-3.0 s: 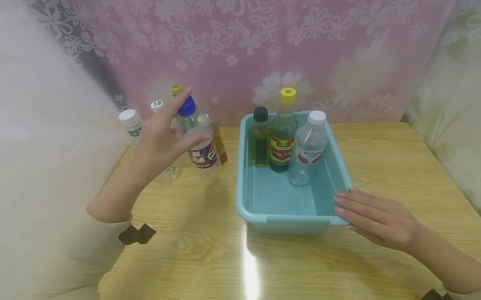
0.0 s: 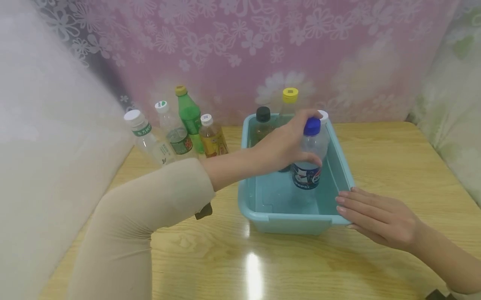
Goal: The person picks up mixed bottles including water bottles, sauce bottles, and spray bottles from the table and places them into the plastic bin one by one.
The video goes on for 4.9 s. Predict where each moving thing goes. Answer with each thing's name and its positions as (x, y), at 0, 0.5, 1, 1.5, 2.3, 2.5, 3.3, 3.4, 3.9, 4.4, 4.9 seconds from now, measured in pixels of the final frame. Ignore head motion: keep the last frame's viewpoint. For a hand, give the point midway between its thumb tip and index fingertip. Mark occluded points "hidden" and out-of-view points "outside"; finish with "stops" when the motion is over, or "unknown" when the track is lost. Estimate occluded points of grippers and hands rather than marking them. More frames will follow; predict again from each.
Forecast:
blue-capped Pepsi bottle: (308, 163) (310, 173) (310, 170) stops
left hand: (326, 138) (330, 154) (327, 143) (333, 146) (314, 147) (304, 144) (261, 127) (254, 124) (232, 118) (214, 107) (217, 113)

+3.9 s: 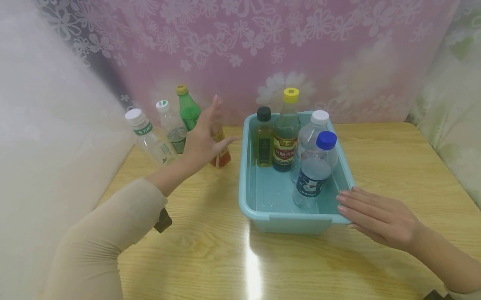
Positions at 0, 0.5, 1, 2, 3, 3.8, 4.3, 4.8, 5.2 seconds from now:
iced tea bottle with yellow and red label: (217, 142) (217, 142) (217, 142) (216, 142) (218, 143) (219, 142) (217, 141) (220, 138) (228, 124)
left hand: (233, 118) (215, 107) (218, 113) (222, 124) (222, 126) (222, 126) (224, 124) (223, 123) (228, 113)

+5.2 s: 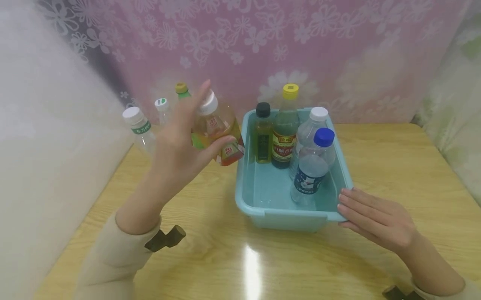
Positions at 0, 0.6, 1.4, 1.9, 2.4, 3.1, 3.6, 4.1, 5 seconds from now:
iced tea bottle with yellow and red label: (222, 133) (261, 144) (312, 177) (319, 189) (321, 196) stops
left hand: (227, 115) (267, 129) (323, 165) (332, 181) (332, 186) (335, 187) (317, 179) (287, 164) (223, 132)

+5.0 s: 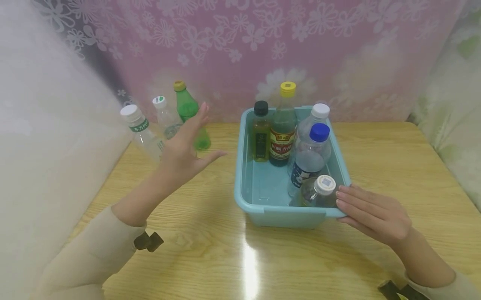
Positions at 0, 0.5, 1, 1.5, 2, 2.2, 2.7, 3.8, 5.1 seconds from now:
clear square bottle with green neck band: (152, 142) (152, 142) (152, 142) (152, 142) (152, 142) (152, 142) (154, 142) (164, 150) (202, 142)
left hand: (221, 130) (165, 106) (120, 92) (124, 86) (131, 96) (137, 106) (145, 116) (156, 125) (201, 114)

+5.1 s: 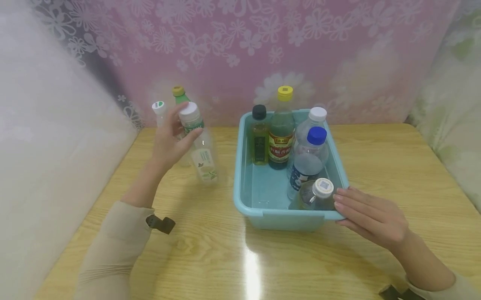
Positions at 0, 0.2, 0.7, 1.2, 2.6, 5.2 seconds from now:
clear square bottle with green neck band: (200, 146) (198, 141) (194, 126) (189, 114) (226, 109) (261, 151)
left hand: (200, 118) (198, 112) (192, 97) (177, 82) (200, 83) (268, 124)

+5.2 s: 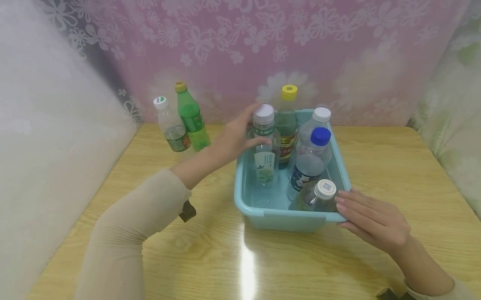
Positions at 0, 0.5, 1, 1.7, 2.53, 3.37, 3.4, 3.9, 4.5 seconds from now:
water bottle with green and red label: (175, 131) (175, 131) (175, 131) (175, 131) (175, 131) (176, 132) (176, 132) (178, 136) (186, 142)
left hand: (272, 123) (255, 118) (234, 118) (203, 108) (176, 89) (177, 105) (177, 105) (180, 108) (190, 114)

